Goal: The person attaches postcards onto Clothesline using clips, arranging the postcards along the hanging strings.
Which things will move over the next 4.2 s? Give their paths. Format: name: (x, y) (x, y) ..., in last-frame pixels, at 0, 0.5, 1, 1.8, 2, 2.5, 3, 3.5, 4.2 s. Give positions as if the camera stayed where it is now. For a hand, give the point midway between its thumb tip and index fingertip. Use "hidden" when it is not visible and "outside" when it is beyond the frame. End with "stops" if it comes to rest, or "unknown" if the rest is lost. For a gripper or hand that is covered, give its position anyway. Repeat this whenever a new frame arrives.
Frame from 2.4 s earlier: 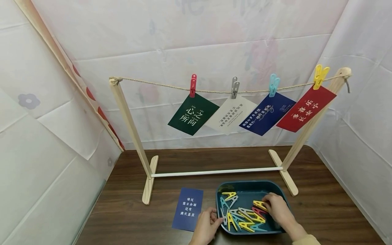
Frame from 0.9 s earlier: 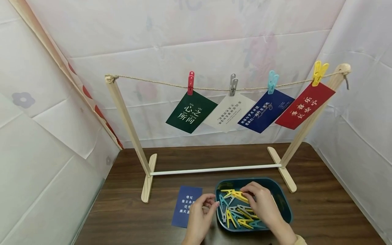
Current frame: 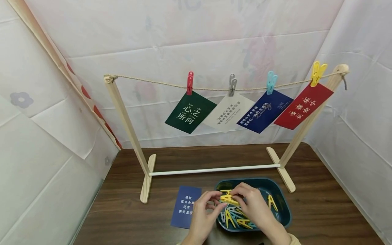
yellow plastic clothespin: (230, 199) (227, 199) (226, 196) (222, 192) (222, 192) (222, 192) (224, 194) (227, 196) (230, 199)
left hand: (220, 199) (220, 199) (218, 197) (212, 193) (212, 193) (212, 195) (214, 196) (206, 197) (192, 207)
right hand: (226, 198) (223, 198) (225, 193) (225, 189) (224, 190) (225, 190) (227, 191) (229, 194) (231, 197)

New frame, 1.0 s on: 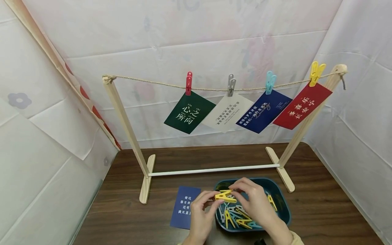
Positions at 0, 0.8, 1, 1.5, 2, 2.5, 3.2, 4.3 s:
left hand: (217, 197) (211, 193) (211, 194) (212, 195) (213, 197) (206, 198) (191, 207) (181, 214)
right hand: (225, 193) (225, 189) (223, 190) (225, 190) (226, 191) (228, 194) (231, 197) (231, 198)

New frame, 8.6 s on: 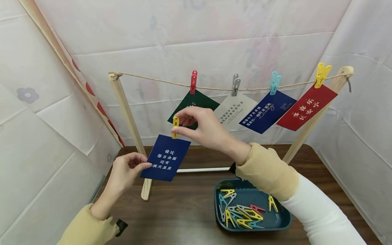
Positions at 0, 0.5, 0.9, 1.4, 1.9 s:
navy postcard with four lines of white text: (165, 158) (160, 141) (155, 133) (150, 121) (149, 113)
yellow plastic clothespin: (176, 127) (165, 105) (160, 95) (155, 82) (150, 73)
left hand: (142, 164) (135, 148) (131, 140) (126, 129) (125, 120)
right hand: (168, 125) (157, 103) (151, 93) (146, 80) (141, 71)

